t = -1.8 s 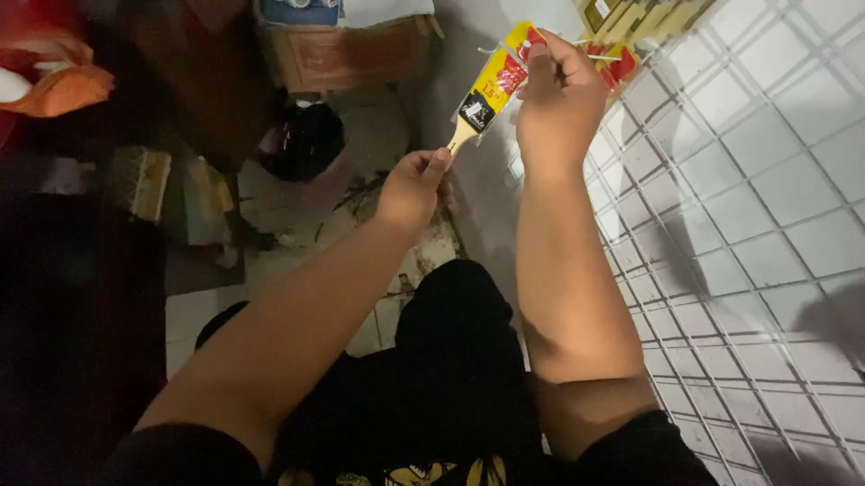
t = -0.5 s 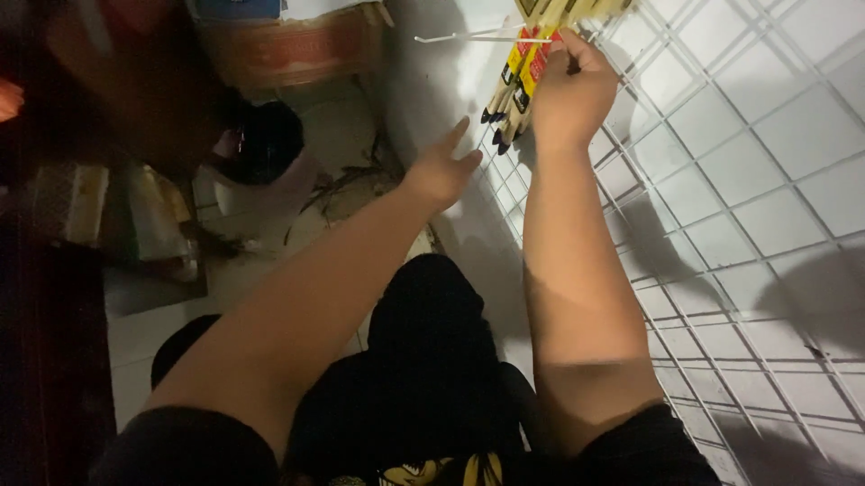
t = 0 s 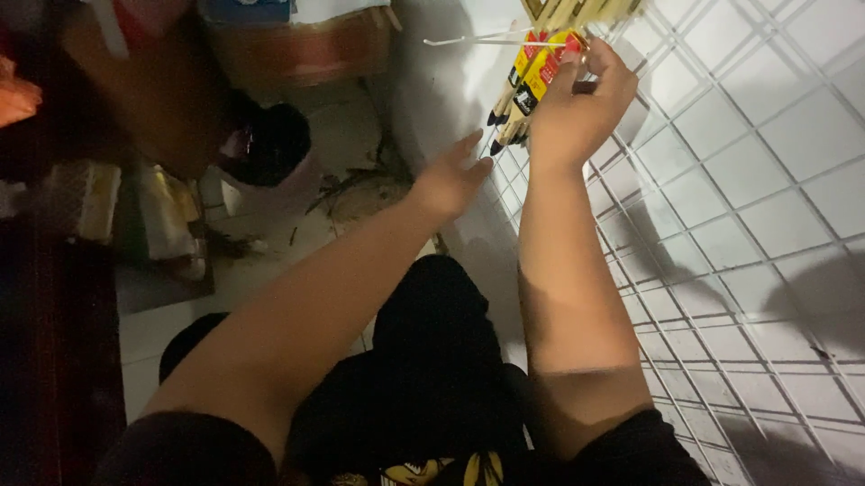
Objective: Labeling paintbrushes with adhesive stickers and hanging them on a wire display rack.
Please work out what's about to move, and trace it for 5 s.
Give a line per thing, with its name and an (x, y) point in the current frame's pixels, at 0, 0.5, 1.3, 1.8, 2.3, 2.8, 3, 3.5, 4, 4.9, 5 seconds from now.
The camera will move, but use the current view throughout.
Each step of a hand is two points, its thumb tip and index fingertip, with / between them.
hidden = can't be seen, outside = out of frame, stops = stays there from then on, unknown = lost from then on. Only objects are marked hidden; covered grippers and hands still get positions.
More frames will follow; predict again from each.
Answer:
small paintbrush in yellow-red sleeve: (534, 90) (550, 73) stops
small paintbrush in yellow-red sleeve: hidden hidden outside outside outside outside outside outside (0, 310) outside outside
left hand: (484, 165)/(476, 137) (389, 133)/(389, 114) outside outside outside outside outside outside (66, 255)/(73, 237) (84, 284)/(106, 277) (65, 283)/(83, 265)
right hand: (572, 58)/(594, 42) (429, 69)/(437, 55) outside outside outside outside outside (117, 277)/(127, 264) (105, 232)/(126, 206) (106, 251)/(134, 255) (88, 265)/(123, 269)

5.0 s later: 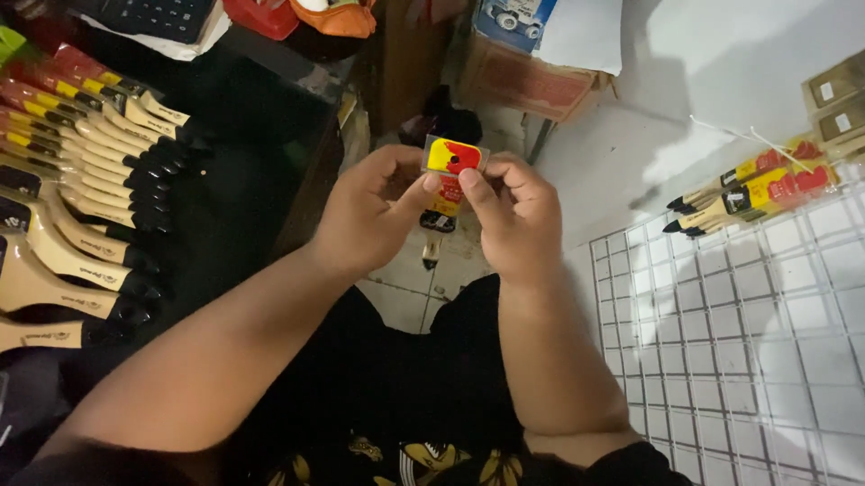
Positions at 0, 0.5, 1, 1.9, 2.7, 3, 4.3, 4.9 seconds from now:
small paintbrush in yellow-red sleeve: (443, 203) (429, 203) (430, 210) (432, 196) (411, 158) (413, 163) (451, 172) (435, 181)
left hand: (435, 177)/(435, 169) (413, 165)/(424, 171) (432, 178)/(429, 182) (436, 193)/(431, 188) (412, 160)/(418, 152) (432, 179)/(431, 172) (434, 196)/(428, 191) (418, 166)/(416, 156)
right hand: (463, 172)/(461, 186) (444, 178)/(448, 194) (444, 181)/(445, 189) (454, 173)/(456, 191) (409, 202)/(418, 221) (425, 190)/(430, 197) (464, 160)/(486, 144) (447, 172)/(454, 182)

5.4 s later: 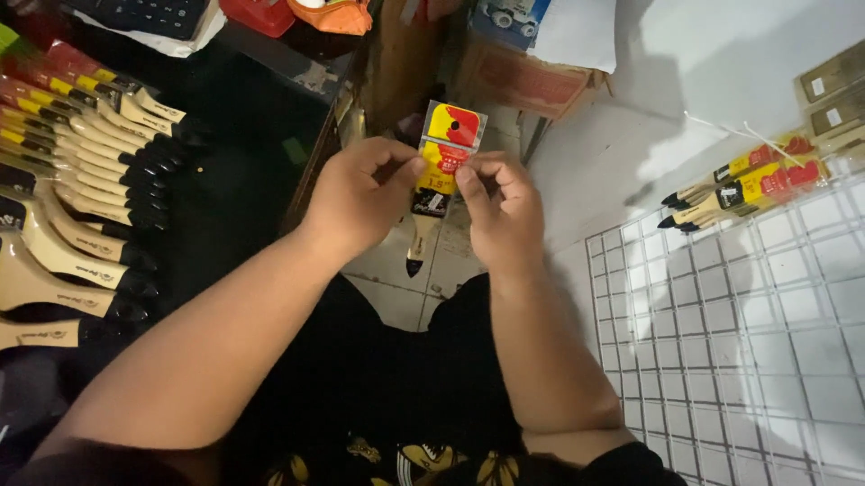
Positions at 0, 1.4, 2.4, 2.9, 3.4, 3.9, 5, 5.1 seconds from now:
small paintbrush in yellow-red sleeve: (437, 188) (435, 169) (439, 195) (423, 191) (437, 183) (427, 180) (444, 193) (443, 195)
left hand: (409, 158)/(417, 161) (418, 145)/(408, 122) (451, 224)/(445, 182) (429, 210)/(422, 185) (433, 198)/(429, 180) (436, 178)/(416, 152) (431, 200)/(429, 158) (431, 196)/(419, 144)
right hand: (462, 169)/(459, 177) (437, 187)/(452, 177) (441, 175)/(418, 169) (402, 184)/(400, 160) (431, 199)/(486, 113) (412, 213)/(516, 126) (439, 196)/(448, 177) (453, 199)/(463, 190)

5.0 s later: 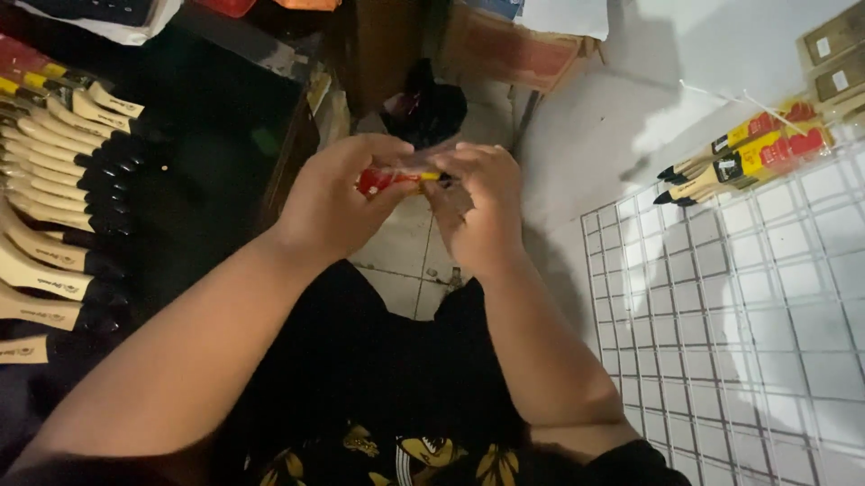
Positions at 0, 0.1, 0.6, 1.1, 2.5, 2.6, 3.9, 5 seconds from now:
small paintbrush in yellow-red sleeve: (426, 177) (425, 180) (471, 166) (566, 168) (639, 136) (642, 139) (695, 169) (719, 164)
left hand: (412, 186)/(407, 141) (413, 181)/(396, 127) (464, 153)/(460, 152) (595, 146)/(592, 138) (655, 167)/(716, 116) (659, 165)/(721, 113) (703, 199)/(750, 157) (514, 144)/(517, 107)
right hand: (421, 181)/(428, 161) (437, 183)/(446, 173) (503, 165)/(512, 162) (648, 147)/(647, 147) (750, 130)/(734, 135) (753, 130)/(738, 137) (785, 169)/(772, 174) (588, 93)/(581, 111)

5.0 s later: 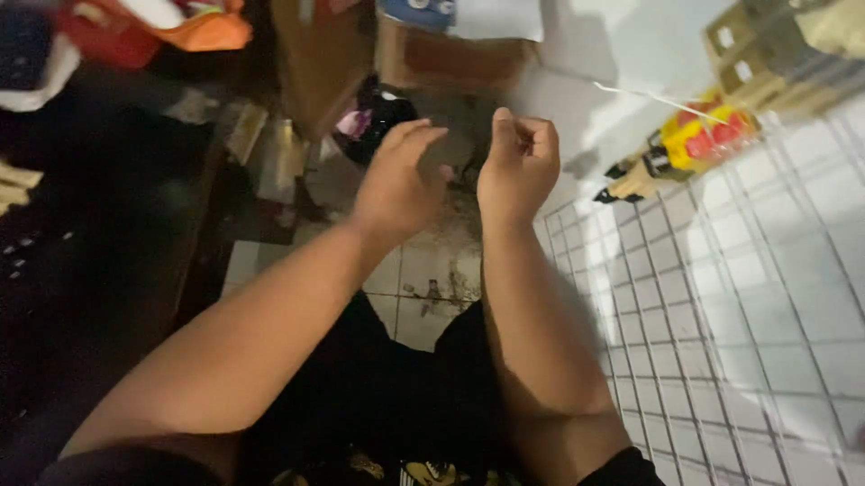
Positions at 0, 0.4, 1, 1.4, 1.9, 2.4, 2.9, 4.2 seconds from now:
small paintbrush in yellow-red sleeve: hidden outside outside outside outside (46, 139) (172, 140) (280, 209)
left hand: (445, 168)/(443, 132) (213, 135)/(179, 108) (18, 186)/outside (23, 169)/(9, 173) (20, 161)/(12, 164) (54, 160)/(45, 162) (167, 152)/(147, 131) (275, 189)/(275, 171)
right hand: (507, 114)/(504, 132) (308, 114)/(325, 126) (73, 181)/(71, 172) (74, 191)/(63, 175) (59, 170)/(83, 170) (153, 191)/(155, 169) (250, 228)/(255, 203) (299, 178)/(314, 186)

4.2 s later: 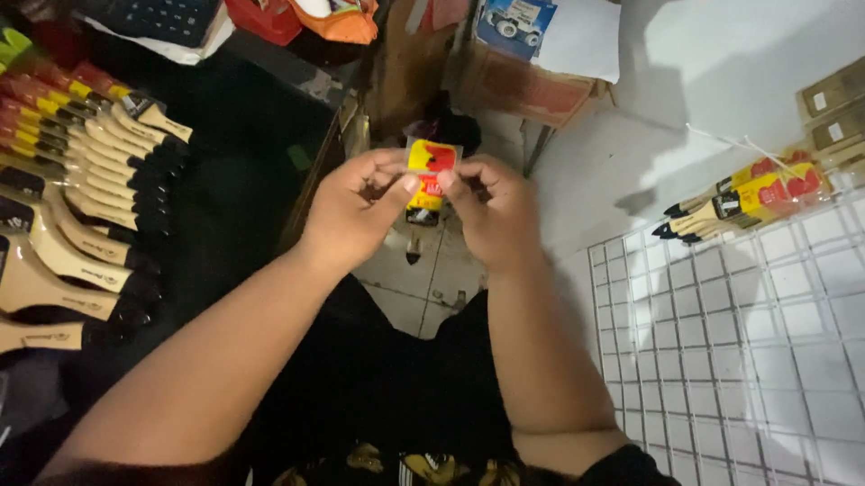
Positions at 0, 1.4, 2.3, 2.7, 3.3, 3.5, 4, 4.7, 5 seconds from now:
small paintbrush in yellow-red sleeve: (424, 200) (422, 215) (429, 220) (419, 223) (407, 219) (414, 217) (415, 210) stops
left hand: (417, 180)/(415, 164) (419, 190)/(417, 187) (423, 197)/(419, 194) (425, 191)/(416, 188) (417, 188)/(412, 188) (418, 190)/(414, 176) (409, 183)/(411, 188) (411, 181)/(412, 185) (417, 194)/(408, 189)
right hand: (446, 174)/(447, 183) (435, 180)/(438, 196) (452, 184)/(445, 199) (441, 191)/(439, 190) (422, 195)/(434, 197) (429, 186)/(436, 197) (427, 188)/(439, 199) (429, 188)/(435, 196) (436, 181)/(442, 191)

